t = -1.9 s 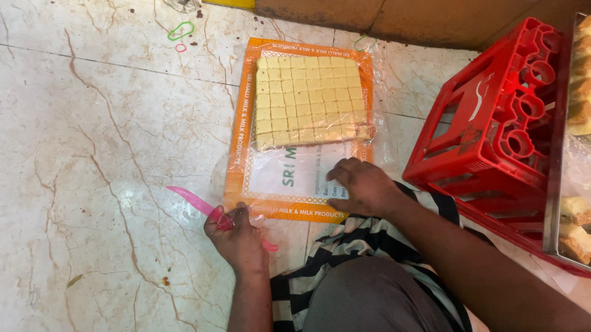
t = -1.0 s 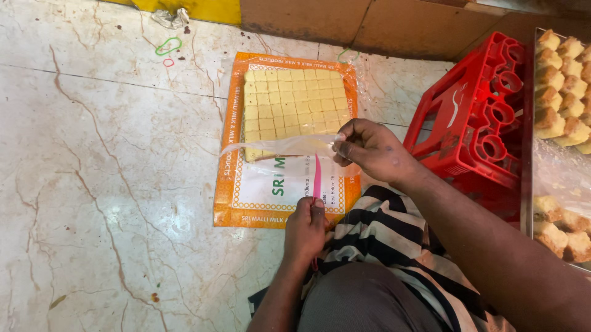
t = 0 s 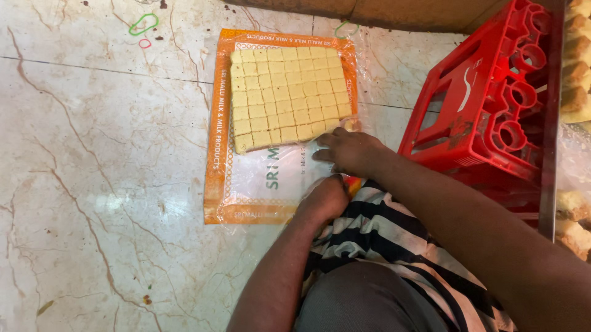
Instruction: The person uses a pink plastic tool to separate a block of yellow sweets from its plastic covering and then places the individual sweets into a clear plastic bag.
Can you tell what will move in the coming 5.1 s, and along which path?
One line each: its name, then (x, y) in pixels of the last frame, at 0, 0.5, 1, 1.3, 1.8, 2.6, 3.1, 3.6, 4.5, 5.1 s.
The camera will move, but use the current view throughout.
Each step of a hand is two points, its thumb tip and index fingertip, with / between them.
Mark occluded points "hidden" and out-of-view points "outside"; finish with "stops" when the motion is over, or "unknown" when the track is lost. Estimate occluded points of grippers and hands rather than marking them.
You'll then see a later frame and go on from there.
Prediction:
pink plastic knife: (345, 180) (341, 207) (336, 237) (333, 256) (312, 241) (333, 231) (320, 253) (330, 232) (346, 220) (357, 239)
clear plastic sheet: (275, 189) (270, 197) (261, 202) (264, 201) (258, 210) (263, 212) (260, 211) (265, 210) (262, 209) (259, 204)
orange-bordered packet with block of yellow sweets: (284, 126) (283, 128) (283, 135) (289, 141) stops
left hand: (346, 190)/(342, 185) (337, 198)/(332, 195) (333, 225)/(325, 229) (329, 264)/(323, 267) (307, 257)/(306, 263) (329, 239)/(326, 244) (314, 264)/(313, 269) (325, 244)/(326, 248) (352, 219)/(349, 216) (348, 248)/(342, 250)
right hand: (338, 174)/(315, 159) (331, 188)/(310, 164) (320, 199)/(301, 172) (321, 197)/(308, 173) (327, 209)/(328, 200) (344, 193)/(344, 188) (335, 205)/(337, 200) (345, 203)/(348, 197) (338, 201)/(326, 192) (338, 200)/(322, 191)

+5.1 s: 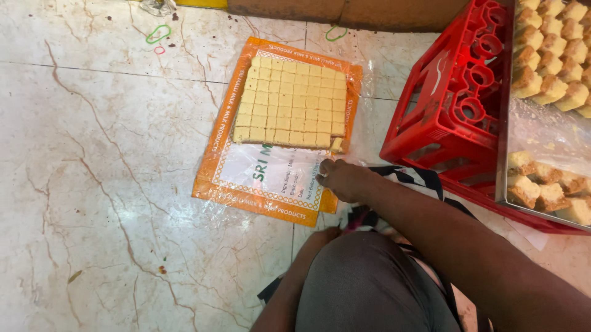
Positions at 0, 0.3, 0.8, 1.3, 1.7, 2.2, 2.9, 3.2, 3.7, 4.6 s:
pink plastic knife: (352, 222) (322, 229) (314, 228) (267, 212) (275, 173) (455, 79) (413, 98) (408, 97) (501, 62) (506, 27)
clear plastic sheet: (260, 192) (257, 194) (281, 166) (305, 158) (403, 169) (579, 176) (538, 174) (548, 173) outside (589, 92)
left hand: (343, 230)/(339, 234) (320, 237)/(322, 243) (309, 238)/(312, 242) (285, 224)/(274, 221) (306, 182)/(280, 166) (487, 106)/(458, 86) (440, 124)/(415, 98) (431, 126)/(413, 97) (534, 108)/(509, 48) (547, 59)/(535, 36)
right hand: (333, 186)/(319, 179) (328, 204)/(323, 182) (340, 156)/(340, 151) (371, 160)/(371, 152) (500, 214)/(503, 196) outside outside outside outside outside

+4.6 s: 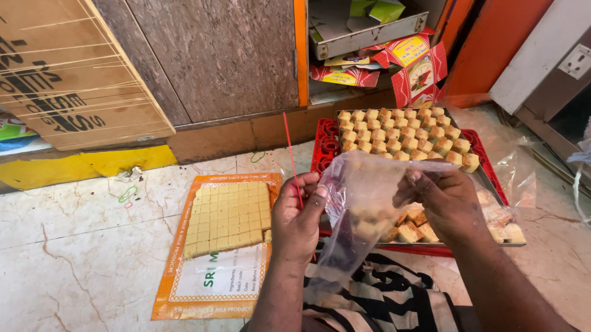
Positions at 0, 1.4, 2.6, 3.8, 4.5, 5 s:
pink plastic knife: (296, 180) (291, 197) (372, 213) (349, 244) (314, 150) (331, 124)
clear plastic sheet: (365, 198) (361, 210) (415, 271) (526, 134) (449, 144) (434, 138)
left hand: (323, 190)/(318, 178) (318, 199)/(312, 185) (372, 247)/(382, 233) (364, 185)/(355, 185) (337, 158)/(326, 156) (343, 133)/(342, 136)
right hand: (413, 172)/(405, 180) (397, 187)/(391, 160) (423, 234)/(413, 229) outside (569, 88)/(562, 99) (528, 109)/(527, 122)

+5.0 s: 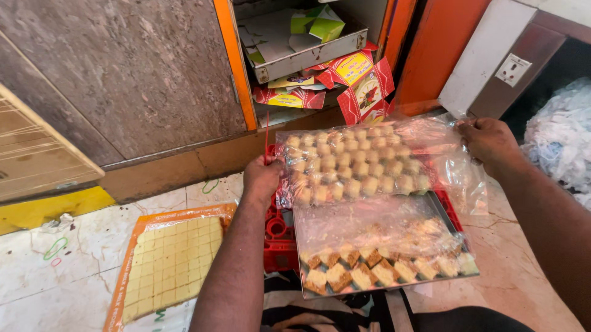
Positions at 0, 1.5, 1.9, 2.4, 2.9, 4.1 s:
pink plastic knife: (266, 152) (287, 142) (283, 144) (285, 151) (291, 161) (279, 169)
left hand: (281, 160)/(280, 164) (301, 150)/(293, 154) (298, 153)/(290, 152) (298, 160)/(289, 159) (302, 174)/(293, 165) (293, 181)/(285, 174)
right hand: (459, 123)/(459, 136) (449, 118)/(467, 111) (386, 149)/(389, 124) (346, 164)/(345, 137) (432, 154)/(444, 141) (448, 168)/(449, 165)

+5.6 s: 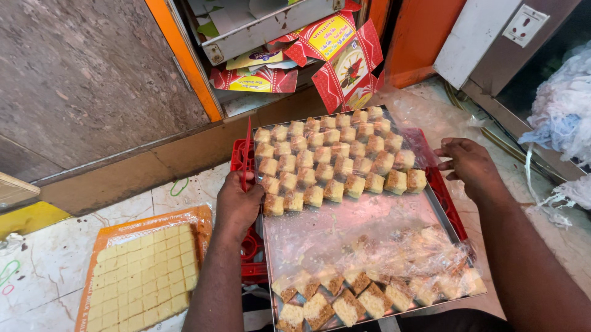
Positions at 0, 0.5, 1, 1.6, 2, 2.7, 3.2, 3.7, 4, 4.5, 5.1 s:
pink plastic knife: (246, 169) (244, 167) (241, 168) (241, 168) (234, 167) (291, 168) (293, 173) (340, 141) (372, 110) (412, 131) (275, 169)
clear plastic sheet: (351, 155) (347, 151) (347, 152) (345, 156) (345, 150) (344, 152) (344, 148) (351, 149) (363, 150) (351, 151) (343, 154)
left hand: (262, 185)/(253, 176) (260, 181)/(253, 175) (258, 180)/(256, 178) (258, 183)/(252, 177) (251, 180)/(249, 174) (293, 182)/(279, 166) (300, 198)/(282, 181) (350, 163)/(335, 151) (382, 121)/(372, 121) (396, 142)/(396, 129) (270, 185)/(267, 171)
right hand: (447, 146)/(442, 144) (431, 139)/(441, 133) (429, 147)/(433, 141) (427, 152)/(429, 151) (438, 136)/(446, 129) (428, 141)/(444, 133) (432, 143)/(435, 149) (443, 132)/(446, 130) (432, 138)/(444, 129) (435, 146)/(443, 136) (405, 149)/(402, 126)

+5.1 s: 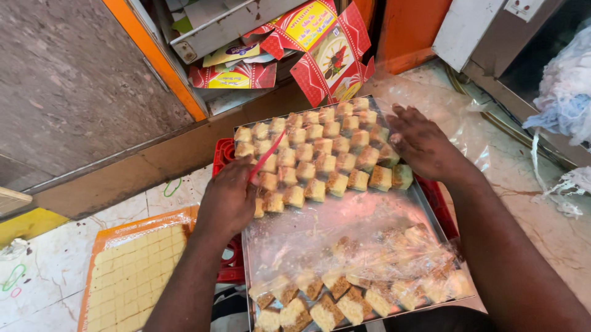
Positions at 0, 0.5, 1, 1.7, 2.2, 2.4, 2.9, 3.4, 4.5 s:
pink plastic knife: (260, 166) (254, 180) (238, 174) (344, 130) (361, 91) (366, 83) (388, 71) (388, 57) (384, 62)
clear plastic sheet: (332, 148) (329, 146) (341, 151) (348, 148) (346, 146) (351, 147) (361, 149) (364, 146) (354, 151)
left hand: (254, 182)/(252, 169) (250, 192)/(247, 182) (241, 186)/(240, 177) (326, 145)/(328, 138) (365, 99)/(358, 97) (378, 99)/(364, 107) (414, 74)/(370, 84) (391, 87)/(373, 71) (366, 88)/(367, 74)
right hand: (394, 140)/(393, 116) (390, 152)/(388, 125) (433, 146)/(435, 145) (433, 138)/(440, 134) (418, 136)/(424, 130) (411, 145)/(416, 136) (407, 158)/(414, 137) (403, 159)/(408, 144) (413, 148)/(412, 155)

